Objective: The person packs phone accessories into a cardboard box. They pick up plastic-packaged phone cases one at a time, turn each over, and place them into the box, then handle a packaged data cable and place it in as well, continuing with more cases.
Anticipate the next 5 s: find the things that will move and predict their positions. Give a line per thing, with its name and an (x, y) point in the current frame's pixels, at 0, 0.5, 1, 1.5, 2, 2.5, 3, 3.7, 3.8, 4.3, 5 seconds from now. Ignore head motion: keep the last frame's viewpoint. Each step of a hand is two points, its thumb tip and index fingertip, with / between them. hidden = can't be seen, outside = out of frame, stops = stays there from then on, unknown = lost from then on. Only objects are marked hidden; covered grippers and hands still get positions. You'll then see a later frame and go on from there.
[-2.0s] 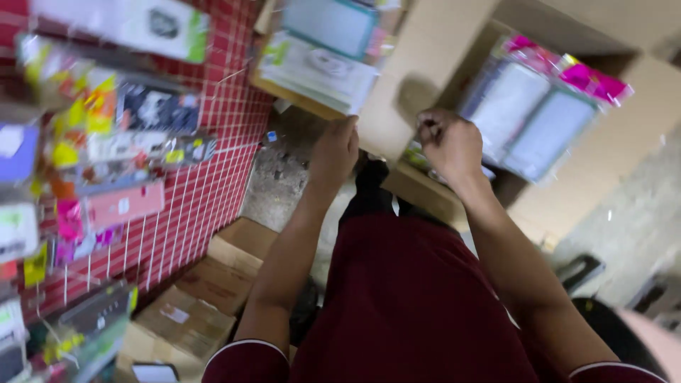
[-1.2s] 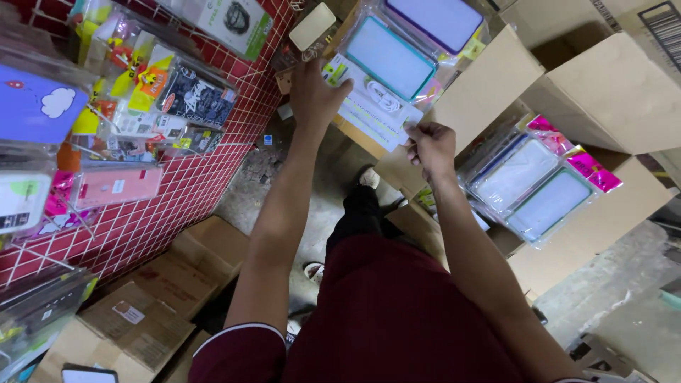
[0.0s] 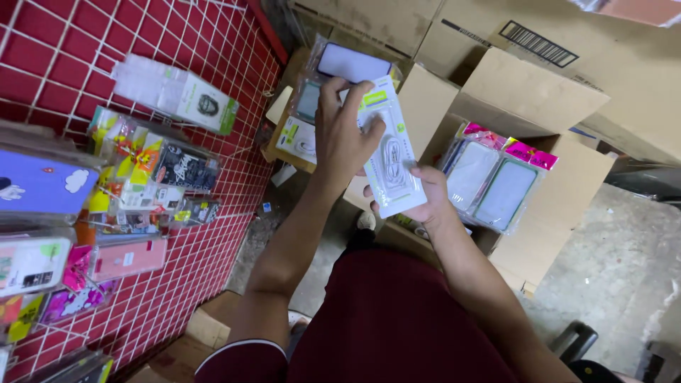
white data cable in blister card pack: (386, 147) (396, 136) (401, 137) (401, 150) (398, 157) (406, 158) (403, 163) (419, 158) (419, 159) (427, 155) (451, 160)
left hand: (376, 120)/(368, 87) (424, 152)/(391, 141) (390, 146)/(383, 130) (355, 81)/(348, 59) (368, 85)/(364, 65) (385, 109)/(374, 57) (382, 111)/(352, 36) (406, 155)/(414, 101) (407, 155)/(414, 105) (420, 179)/(429, 138) (401, 129)/(402, 115)
right hand: (417, 169)/(373, 154) (404, 172)/(402, 140) (397, 166)/(404, 151) (445, 156)/(385, 153) (448, 167)/(382, 161) (453, 170)/(385, 162) (450, 176)/(384, 165) (463, 171)/(401, 154) (464, 172)/(401, 156) (470, 166)/(412, 154) (536, 170)/(481, 155)

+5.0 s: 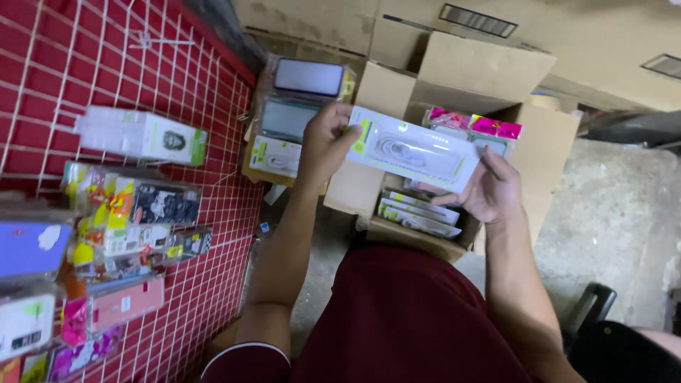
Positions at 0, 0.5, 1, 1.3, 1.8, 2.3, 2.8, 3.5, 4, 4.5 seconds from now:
white data cable in blister card pack: (413, 150) (467, 173) (464, 196) (460, 198) (455, 205) (452, 205) (395, 194) hidden hidden hidden
white data cable in blister card pack: (279, 157) (279, 157) (279, 157) (279, 157) (279, 157) (279, 157) (279, 157) (306, 152) (319, 156) (410, 134)
left hand: (360, 129)/(359, 115) (417, 153)/(422, 136) (420, 178)/(426, 172) (416, 188)/(425, 183) (415, 193)/(420, 189) (413, 194)/(416, 190) (344, 171)/(346, 161) (251, 147)/(245, 144) (256, 134)/(251, 124) (385, 83)/(377, 45)
right hand: (493, 145)/(442, 139) (518, 183)/(525, 170) (506, 206)/(509, 201) (501, 210)/(501, 207) (492, 216)/(491, 216) (488, 217)/(488, 213) (405, 166)/(403, 158) (320, 151)/(325, 153) (339, 169)/(329, 154) (435, 121)/(384, 121)

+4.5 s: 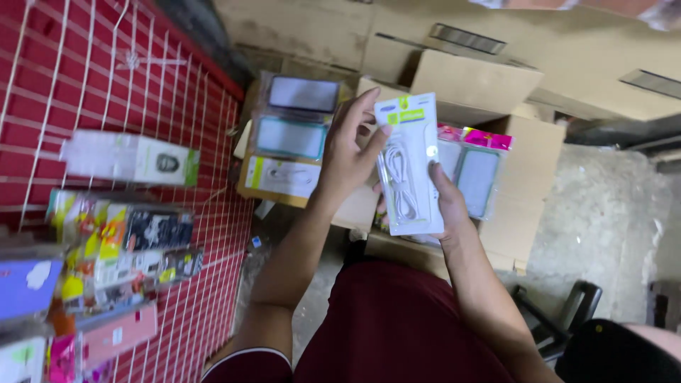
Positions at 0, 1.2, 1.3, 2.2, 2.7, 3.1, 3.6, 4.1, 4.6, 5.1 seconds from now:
white data cable in blister card pack: (410, 164) (448, 166) (448, 170) (424, 180) (429, 175) (430, 174) (441, 172) (431, 180) (453, 162) (452, 189)
left hand: (390, 130)/(380, 95) (444, 171)/(423, 162) (434, 167)/(419, 158) (410, 87)/(407, 76) (426, 132)/(416, 96) (433, 144)/(434, 100) (440, 178)/(448, 148) (415, 140)/(417, 103) (398, 157)/(400, 133) (409, 168)/(414, 155)
right hand: (441, 165)/(389, 163) (434, 193)/(440, 169) (459, 182)/(438, 168) (474, 184)/(407, 183) (478, 177)/(414, 174) (479, 175)/(415, 172) (488, 172)/(429, 165) (470, 171)/(416, 176) (514, 162)/(506, 161) (513, 188)/(514, 183)

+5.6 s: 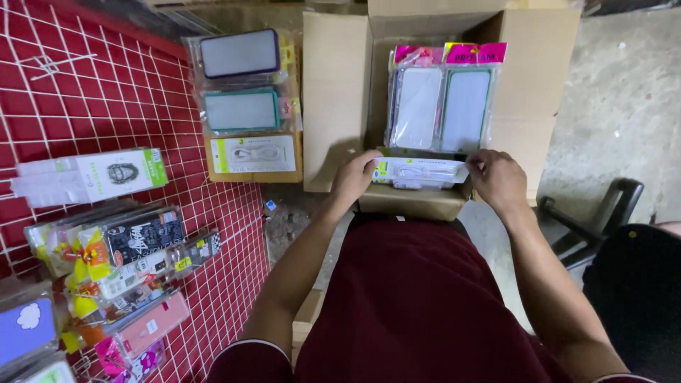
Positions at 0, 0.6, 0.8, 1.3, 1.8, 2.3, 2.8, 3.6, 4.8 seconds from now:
white data cable in blister card pack: (419, 170) (421, 168) (420, 171) (417, 173) (416, 168) (376, 181) stops
white data cable pack with lime band: (253, 154) (253, 154) (253, 154) (253, 154) (253, 154) (253, 154) (253, 154) (258, 164) (272, 126)
left hand: (377, 162)/(380, 154) (378, 169)/(382, 161) (377, 174)/(384, 165) (374, 173)/(381, 161) (369, 176)/(375, 156) (319, 185)/(318, 177) (213, 172)/(197, 169) (233, 174)/(217, 176) (276, 160)/(243, 148)
right hand: (470, 164)/(474, 161) (465, 171)/(467, 169) (462, 173)/(464, 170) (460, 172)/(460, 170) (456, 179)/(456, 173) (386, 174)/(385, 167) (279, 171)/(291, 169) (283, 175)/(285, 172) (297, 185)/(292, 148)

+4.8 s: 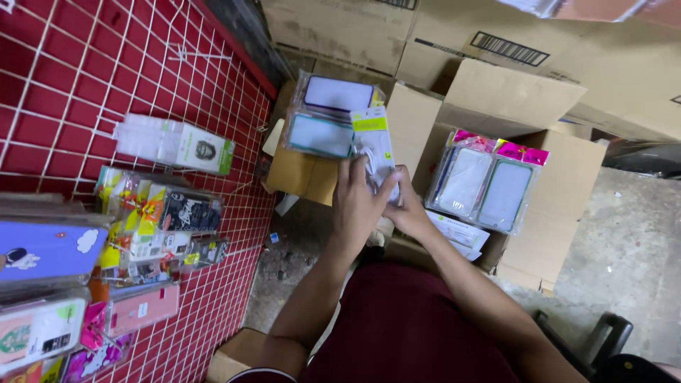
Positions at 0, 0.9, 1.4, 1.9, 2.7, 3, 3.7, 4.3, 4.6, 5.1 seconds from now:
white data cable pack with lime band: (376, 152) (401, 155) (396, 167) (396, 166) (396, 163) (397, 160) (404, 162) (410, 161) (409, 167) (480, 208)
left hand: (395, 174)/(368, 157) (346, 105)/(339, 85) (363, 82)/(359, 57) (369, 93)/(370, 69) (389, 118)/(389, 95) (392, 122)/(378, 78) (409, 147)/(406, 97) (415, 182)/(414, 145) (411, 169)/(412, 148) (492, 178)/(516, 146)
right hand: (380, 207)/(389, 175) (440, 163)/(387, 165) (444, 176)/(386, 183) (444, 177)/(384, 183) (443, 172)/(385, 173) (445, 173)/(387, 173) (452, 174)/(397, 173) (456, 170)/(406, 168) (455, 174)/(405, 175) (532, 234)/(496, 195)

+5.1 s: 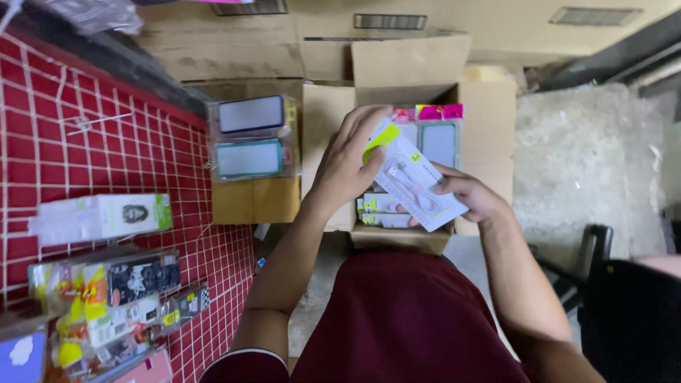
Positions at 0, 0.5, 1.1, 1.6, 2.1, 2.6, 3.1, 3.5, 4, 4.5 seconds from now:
white data cable pack with lime band: (413, 176) (413, 192) (402, 213) (402, 211) (376, 208) stops
teal-edged phone case in plastic bag: (249, 157) (249, 157) (249, 157) (249, 157) (249, 157) (249, 157) (247, 148) (245, 150) (238, 143) (289, 125)
left hand: (381, 153)/(387, 117) (380, 175)/(382, 165) (371, 201)/(374, 195) (364, 205)/(368, 192) (305, 199)/(303, 189) (198, 163)/(181, 154) (210, 160)/(206, 162) (205, 162)/(203, 162) (205, 172)/(201, 164) (268, 183)/(250, 164)
right hand: (438, 191)/(403, 164) (460, 180)/(456, 180) (439, 203)/(438, 197) (434, 204)/(434, 191) (361, 175)/(361, 166) (270, 150)/(272, 139) (261, 146)/(269, 145) (264, 139)/(265, 137) (260, 114)/(255, 114) (277, 134)/(269, 126)

